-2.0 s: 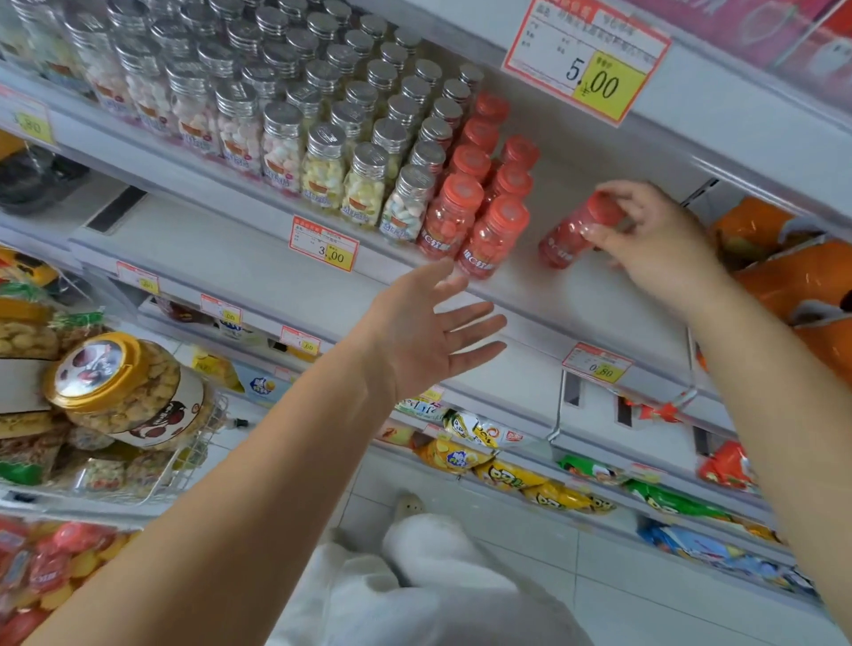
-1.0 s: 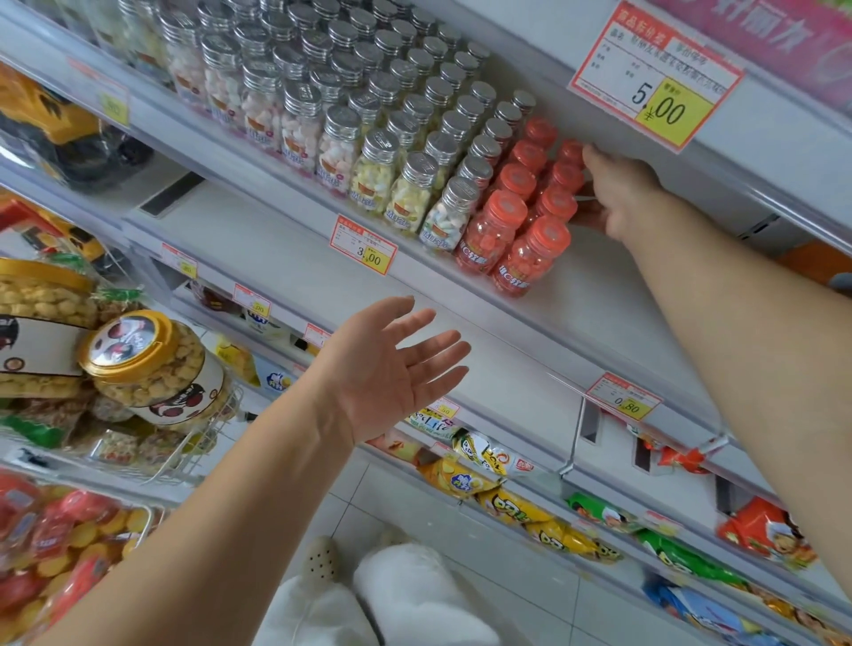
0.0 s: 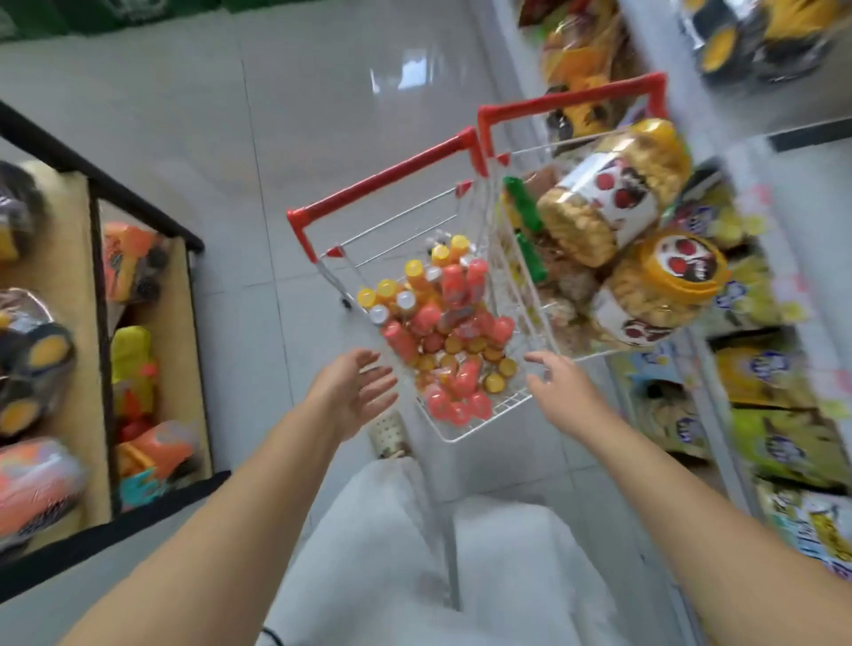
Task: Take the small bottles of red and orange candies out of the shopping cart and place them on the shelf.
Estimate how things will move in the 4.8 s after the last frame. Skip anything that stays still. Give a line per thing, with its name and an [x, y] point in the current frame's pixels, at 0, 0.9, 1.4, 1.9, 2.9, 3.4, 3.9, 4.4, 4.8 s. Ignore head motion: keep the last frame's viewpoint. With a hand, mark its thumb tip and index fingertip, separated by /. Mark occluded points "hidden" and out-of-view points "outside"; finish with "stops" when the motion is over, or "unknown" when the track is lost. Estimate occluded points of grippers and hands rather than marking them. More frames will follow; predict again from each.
small red candy bottle: [499, 330] [499, 330] [499, 330] [499, 330] [495, 334] [535, 381] outside hidden outside
small red candy bottle: hidden hidden [464, 297] [464, 297] [494, 313] [520, 327] outside hidden outside
small red candy bottle: [477, 277] [466, 267] [424, 290] [415, 309] [421, 312] [479, 291] outside outside outside
small red candy bottle: [454, 285] [439, 276] [410, 293] [400, 314] [405, 318] [458, 317] outside hidden outside
left hand: [369, 356]/[382, 359] [405, 316]/[412, 320] [416, 305]/[429, 317] [404, 322]/[410, 328] [410, 322]/[419, 332] [457, 284]/[485, 322] [841, 416]/outside outside outside
right hand: [523, 375]/[518, 356] [441, 275]/[458, 270] [421, 316]/[422, 305] [415, 319]/[423, 314] [499, 335]/[489, 316] [545, 338]/[553, 305] outside unknown

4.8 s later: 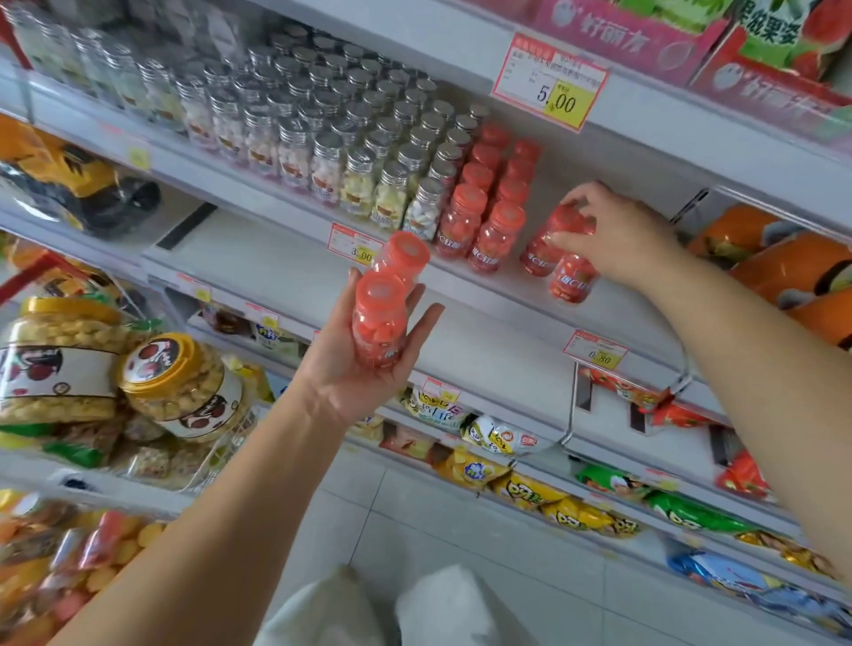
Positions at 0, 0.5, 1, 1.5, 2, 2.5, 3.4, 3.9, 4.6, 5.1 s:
small red candy bottle: [576, 272] [586, 262] [592, 260] [573, 211] [539, 145] [501, 123] stops
small red candy bottle: [552, 241] [549, 246] [549, 246] [549, 246] [549, 246] [549, 246] [549, 245] [554, 176] [528, 135] [528, 135]
small red candy bottle: [397, 265] [420, 248] [435, 246] [416, 239] [387, 243] [388, 257] [438, 257] [429, 252] [427, 258] [496, 275]
small red candy bottle: [379, 318] [405, 296] [417, 293] [401, 289] [376, 294] [379, 305] [417, 306] [411, 304] [412, 308] [475, 325]
left hand: [368, 265]/[423, 288] [398, 253]/[444, 266] [408, 248]/[452, 265] [390, 245]/[437, 255] [355, 249]/[406, 257] [362, 260]/[414, 270] [408, 259]/[455, 276] [399, 258]/[446, 271] [399, 258]/[447, 273] [462, 267]/[504, 302]
right hand: [543, 238]/[559, 208] [562, 247]/[585, 230] [603, 254]/[600, 221] [586, 193]/[585, 190] [540, 130]/[538, 145] [503, 110]/[507, 124] [561, 215]/[554, 229] [567, 155]/[554, 166] [557, 116]/[548, 134] [505, 253]/[482, 238]

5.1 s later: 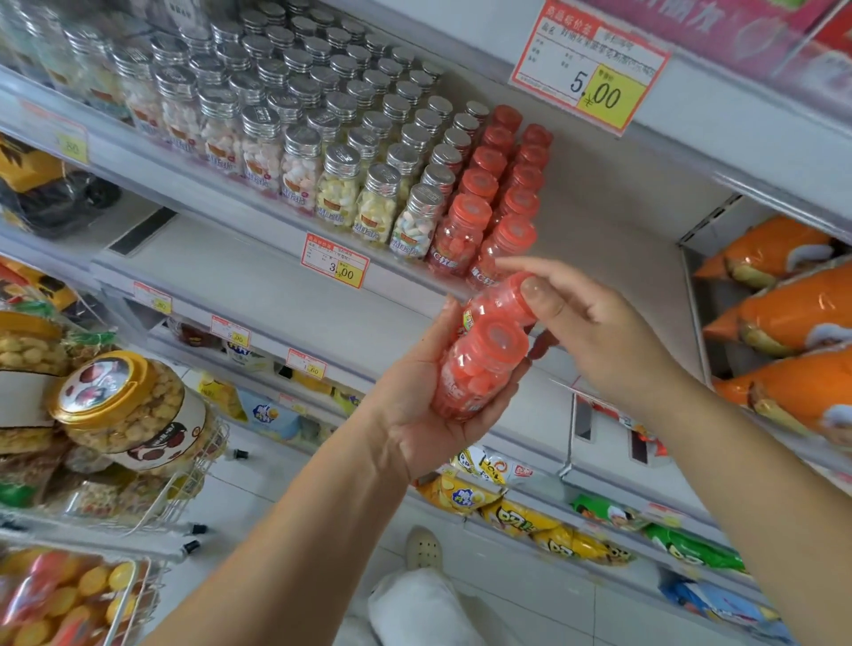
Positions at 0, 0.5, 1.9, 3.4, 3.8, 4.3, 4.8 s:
small red candy bottle: [503, 304] [577, 272] [546, 273] [546, 273] [546, 273] [546, 273] hidden
small red candy bottle: [478, 366] [485, 364] [519, 336] [595, 273] [579, 243] [560, 232] hidden
left hand: [464, 296]/[513, 337] [481, 308]/[517, 340] [490, 289]/[524, 315] [467, 303]/[492, 317] [463, 300]/[488, 313] [413, 325]/[442, 336] [77, 528]/[116, 516]
right hand: [522, 284]/[491, 263] [595, 238]/[591, 229] [572, 287]/[552, 266] [605, 245]/[602, 241] [584, 220]/[571, 209] [598, 208]/[583, 214] [272, 411]/[256, 400]

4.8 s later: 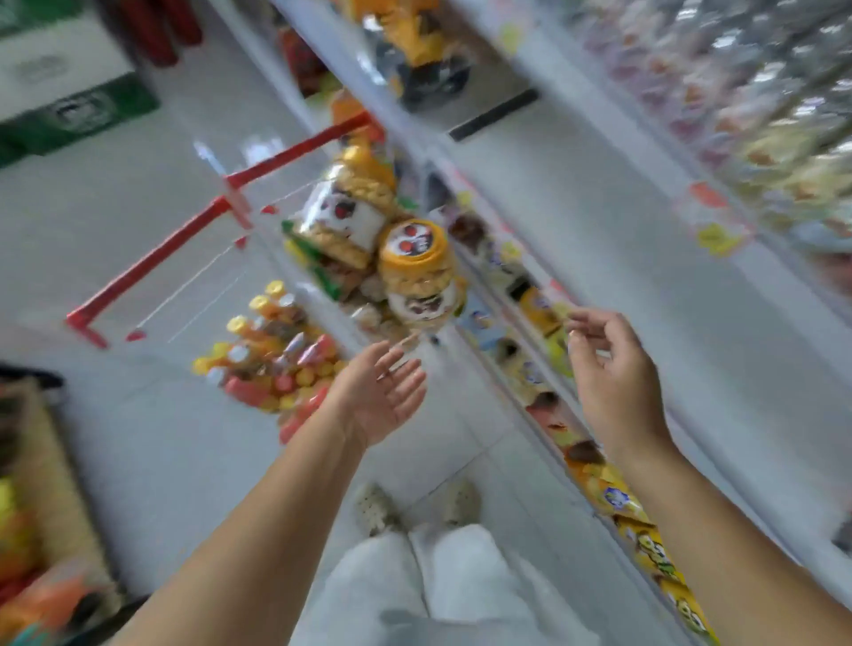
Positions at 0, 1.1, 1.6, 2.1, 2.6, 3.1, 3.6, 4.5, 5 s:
small red candy bottle: hidden [288, 432] [288, 432] [288, 432] [288, 432] [295, 436] [284, 391] [546, 451] outside
small red candy bottle: hidden [288, 411] [288, 411] [288, 411] [288, 411] [304, 416] [306, 381] [575, 540] outside
small red candy bottle: hidden [303, 362] [239, 382] [228, 388] [238, 378] [223, 389] [218, 378] [511, 371] outside
small red candy bottle: hidden [270, 393] [270, 393] [293, 398] [215, 401] [200, 418] [191, 413] [421, 514] outside
left hand: [395, 345]/[412, 350] [219, 386]/[234, 389] [227, 369]/[236, 373] [217, 382]/[226, 381] [223, 380]/[235, 373] [202, 398]/[218, 392] [199, 391]/[222, 392] [475, 423]/[525, 427] outside
right hand: [571, 336]/[565, 320] [304, 345]/[309, 344] [270, 360]/[268, 357] [295, 405]/[297, 395] [272, 367]/[278, 378] [297, 447]/[303, 427] [296, 396]/[305, 379] [627, 458]/[608, 471] outside

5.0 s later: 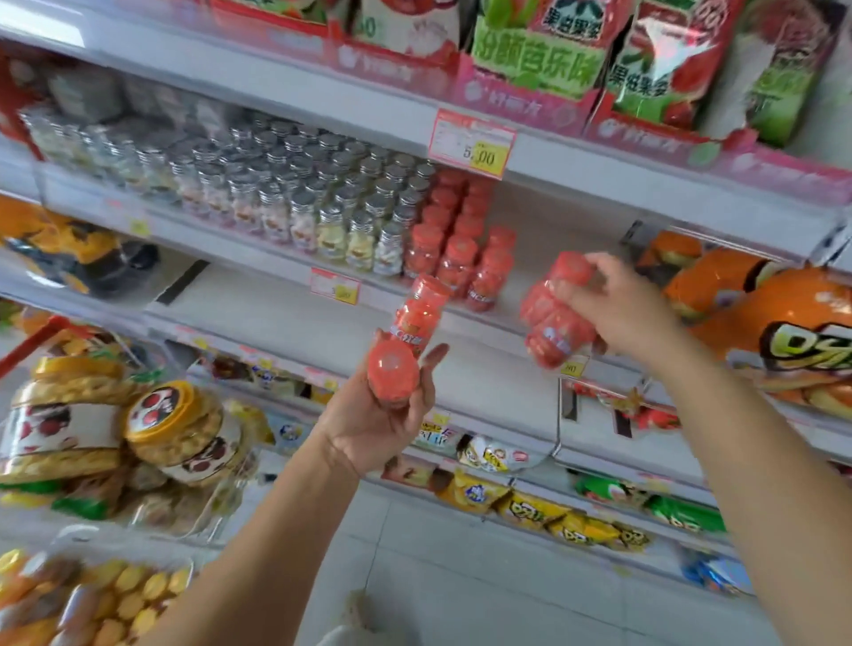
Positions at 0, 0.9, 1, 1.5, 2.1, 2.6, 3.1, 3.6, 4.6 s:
small red candy bottle: [549, 296] [557, 277] [554, 275] [525, 239] [502, 220] stops
small red candy bottle: [562, 333] [570, 304] [570, 304] [570, 304] [570, 304] [553, 270] [510, 204] [503, 203] [503, 203]
small red candy bottle: [418, 313] [418, 282] [423, 283] [413, 287] [412, 291] [433, 289] [418, 289] [452, 284] [543, 260]
small red candy bottle: [393, 370] [397, 329] [401, 331] [393, 335] [388, 341] [409, 339] [401, 339] [431, 335] [437, 344]
left hand: [398, 338]/[452, 348] [392, 295]/[445, 316] [395, 298]/[449, 315] [385, 303]/[437, 317] [386, 304]/[435, 324] [406, 304]/[456, 321] [398, 304]/[445, 315] [426, 297]/[471, 316] [432, 312]/[459, 331]
right hand: [549, 280]/[563, 266] [572, 270]/[581, 258] [563, 263]/[563, 243] [525, 222]/[521, 217] [535, 213]/[530, 217] [562, 250]/[558, 255] [508, 188]/[504, 199] [490, 237]/[484, 238] [554, 235]/[553, 244]

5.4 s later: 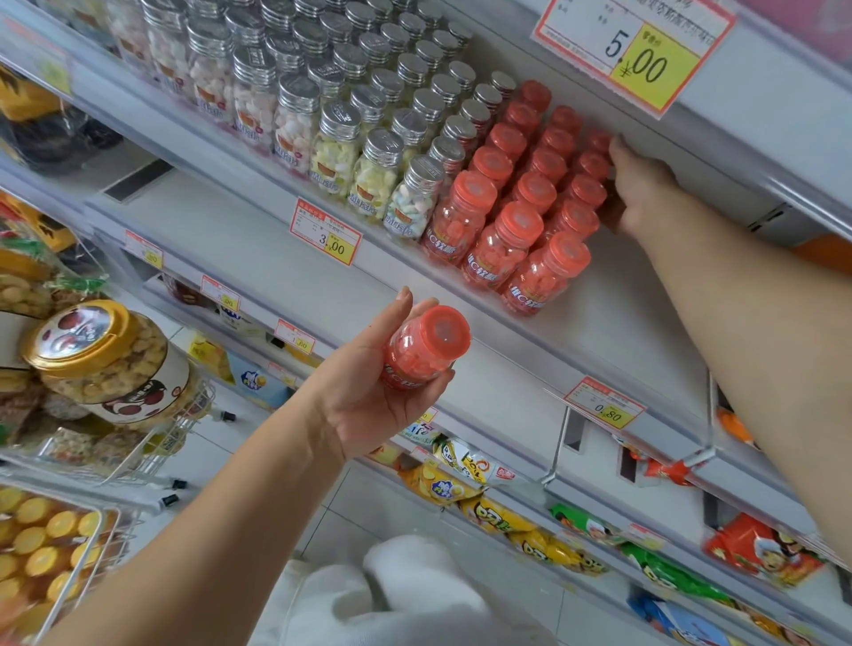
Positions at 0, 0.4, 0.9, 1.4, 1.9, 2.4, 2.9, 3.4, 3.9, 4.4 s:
small red candy bottle: [425, 346] [447, 339] [581, 335] [588, 302] [595, 307] hidden hidden hidden hidden hidden
left hand: [419, 296]/[444, 305] [440, 294]/[474, 330] [512, 306]/[545, 336] [450, 312]/[486, 335] [313, 372]/[351, 384] outside outside outside outside outside
right hand: [605, 129]/[588, 147] [663, 163]/[639, 175] [631, 292]/[634, 258] [582, 286]/[595, 263] [568, 349]/[555, 339] [151, 566]/[132, 568] outside outside outside outside

